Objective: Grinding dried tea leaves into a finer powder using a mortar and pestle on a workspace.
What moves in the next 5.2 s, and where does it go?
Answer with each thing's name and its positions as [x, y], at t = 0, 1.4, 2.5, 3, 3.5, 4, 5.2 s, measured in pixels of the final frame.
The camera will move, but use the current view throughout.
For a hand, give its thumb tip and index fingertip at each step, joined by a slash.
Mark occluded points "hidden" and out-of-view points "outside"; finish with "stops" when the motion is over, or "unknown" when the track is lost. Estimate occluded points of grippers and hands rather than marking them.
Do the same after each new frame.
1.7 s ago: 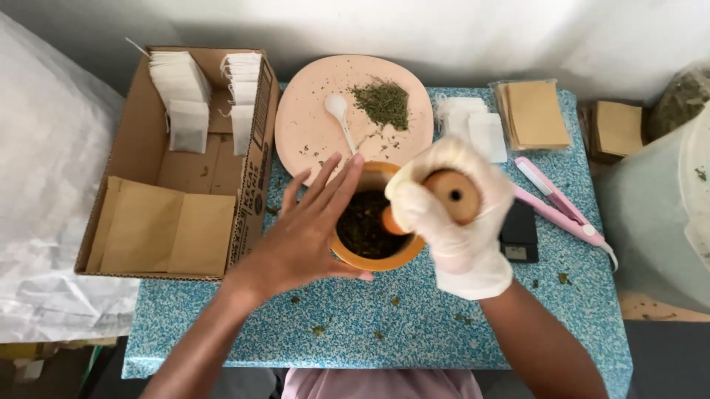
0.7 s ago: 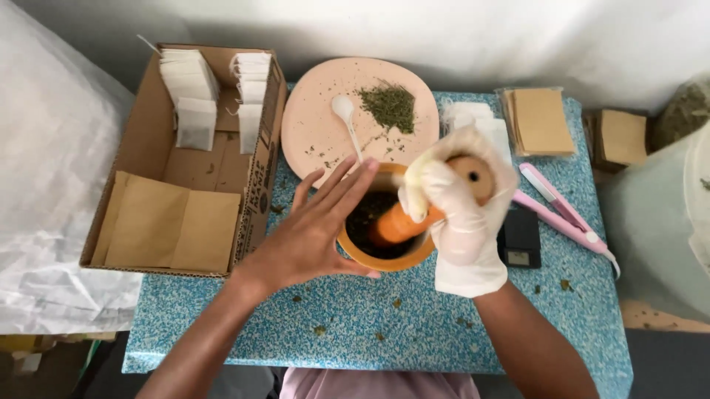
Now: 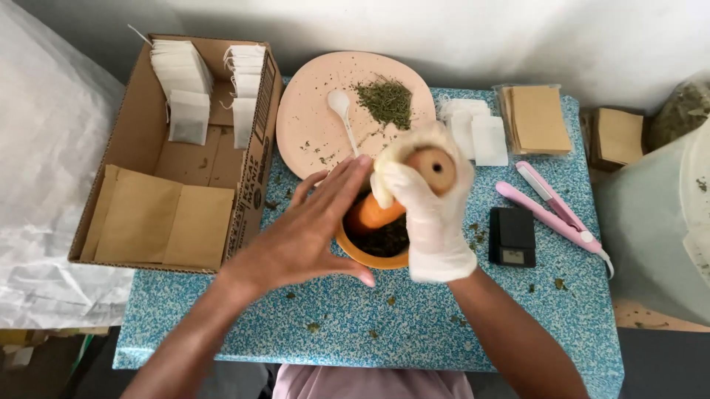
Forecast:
orange wooden pestle: [399, 194] [418, 203] [414, 179] [421, 198] [423, 199] [419, 199] [427, 200]
left hand: [377, 292]/[367, 160] [371, 286]/[356, 158] [396, 283]/[345, 172] [380, 284]/[355, 171] [383, 288]/[359, 167] [380, 288]/[359, 165] [393, 288]/[366, 173]
right hand: [381, 165]/[390, 160] [403, 166]/[410, 168] [403, 136]/[415, 142] [408, 162]/[419, 168] [411, 160]/[420, 166] [405, 164]/[416, 167] [415, 167]/[434, 162]

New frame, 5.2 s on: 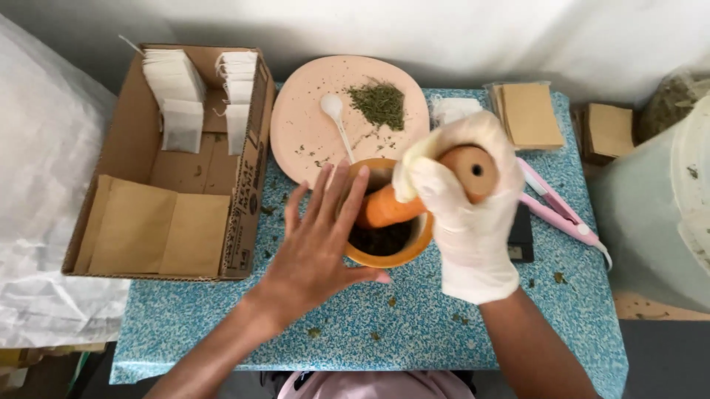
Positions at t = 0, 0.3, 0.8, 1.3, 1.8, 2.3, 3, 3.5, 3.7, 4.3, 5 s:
orange wooden pestle: [423, 193] [416, 184] [411, 177] [404, 186] [423, 176] [421, 176] [413, 185] [422, 188] [415, 185] [410, 193] [404, 207]
left hand: [392, 286]/[362, 171] [372, 284]/[366, 155] [376, 288]/[367, 155] [379, 292]/[369, 163] [380, 285]/[365, 164] [379, 287]/[361, 172] [383, 291]/[361, 171] [376, 288]/[356, 170] [370, 289]/[362, 160] [376, 283]/[353, 171] [373, 285]/[359, 171]
right hand: [409, 160]/[428, 155] [406, 149]/[423, 144] [398, 138]/[416, 136] [386, 151]/[401, 147] [406, 134]/[419, 136] [412, 125]/[426, 125] [382, 149]/[399, 145] [385, 154]/[401, 148] [387, 150]/[400, 141] [381, 157]/[392, 151] [394, 175]/[398, 173]

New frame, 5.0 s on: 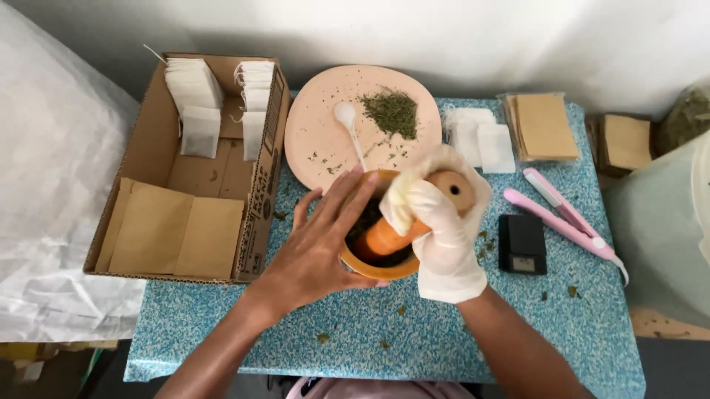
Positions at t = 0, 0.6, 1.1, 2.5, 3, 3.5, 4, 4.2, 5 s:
orange wooden pestle: [416, 216] [436, 188] [399, 195] [409, 188] [405, 200] [390, 180] [419, 197] [407, 188] [425, 183]
left hand: [384, 292]/[371, 179] [385, 293]/[355, 168] [386, 295]/[357, 169] [380, 291]/[354, 173] stops
right hand: [407, 185]/[410, 183] [440, 150]/[443, 154] [409, 128]/[415, 149] [372, 172]/[384, 188] [382, 183]/[388, 192] [366, 143]/[378, 160] [424, 166]/[422, 138] [425, 142]/[420, 155] [465, 134]/[452, 153]

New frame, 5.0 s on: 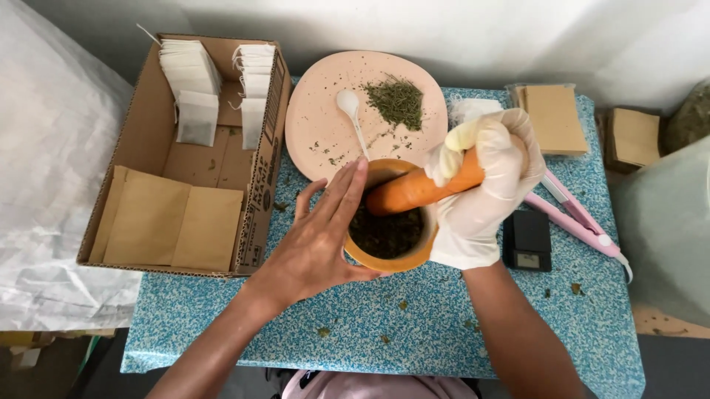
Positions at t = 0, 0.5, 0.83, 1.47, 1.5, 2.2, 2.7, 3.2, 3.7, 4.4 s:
orange wooden pestle: [439, 180] [431, 178] [434, 201] [439, 184] [443, 183] [410, 202] [435, 196] [420, 189] [396, 187] [450, 187]
left hand: [383, 285]/[361, 166] [382, 285]/[363, 165] [385, 282]/[363, 164] [387, 282]/[363, 167] [386, 282]/[363, 168] [391, 280]/[364, 169] [382, 287]/[371, 155] [388, 287]/[368, 169] [380, 284]/[371, 172] [385, 287]/[371, 163]
right hand: [485, 130]/[469, 148] [453, 126]/[443, 146] [459, 155]/[455, 162] [445, 127]/[444, 142] [457, 125]/[454, 142] [381, 170]/[391, 174] [413, 160]/[421, 167] [380, 156]/[389, 164] [348, 167]/[364, 168] [460, 143]/[462, 140]

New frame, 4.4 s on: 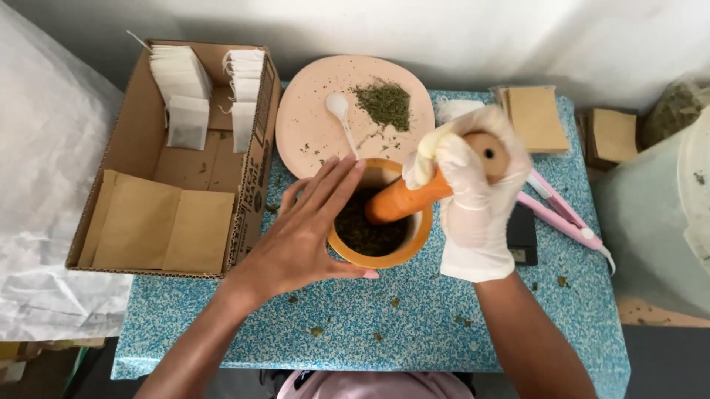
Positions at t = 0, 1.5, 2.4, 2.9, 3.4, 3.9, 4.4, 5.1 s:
orange wooden pestle: [433, 182] [421, 187] [421, 197] [415, 205] [431, 182] [445, 183] [437, 181] [429, 183]
left hand: [375, 284]/[359, 163] [385, 286]/[357, 170] [373, 290]/[365, 165] [377, 291]/[367, 165] [379, 291]/[357, 166] [384, 292]/[358, 164] [382, 287]/[363, 163] [392, 290]/[362, 170]
right hand: [440, 139]/[443, 137] [415, 153]/[411, 156] [410, 161]/[418, 156] [384, 193]/[391, 187] [416, 125]/[410, 149] [449, 134]/[445, 142] [419, 135]/[424, 139] [437, 137]/[433, 137]

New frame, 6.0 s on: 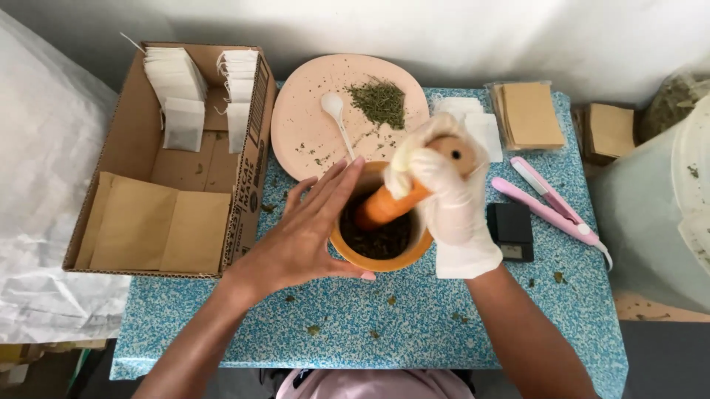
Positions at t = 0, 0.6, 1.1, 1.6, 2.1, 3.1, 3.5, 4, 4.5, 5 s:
orange wooden pestle: [412, 186] [409, 199] [400, 197] [403, 200] [404, 189] [396, 184] [382, 177] [375, 172] [395, 164] [423, 192]
left hand: [375, 286]/[358, 161] [377, 286]/[357, 160] [377, 284]/[366, 159] [373, 279]/[360, 157] [370, 275]/[353, 156] [383, 275]/[339, 164] stops
right hand: [409, 155]/[417, 148] [404, 172]/[409, 175] [386, 167]/[395, 176] [383, 178]/[389, 183] [370, 182]/[381, 184] [397, 141]/[395, 155] [364, 135]/[370, 155] [358, 134]/[360, 139] [371, 134]/[380, 137] [407, 180]/[420, 162]

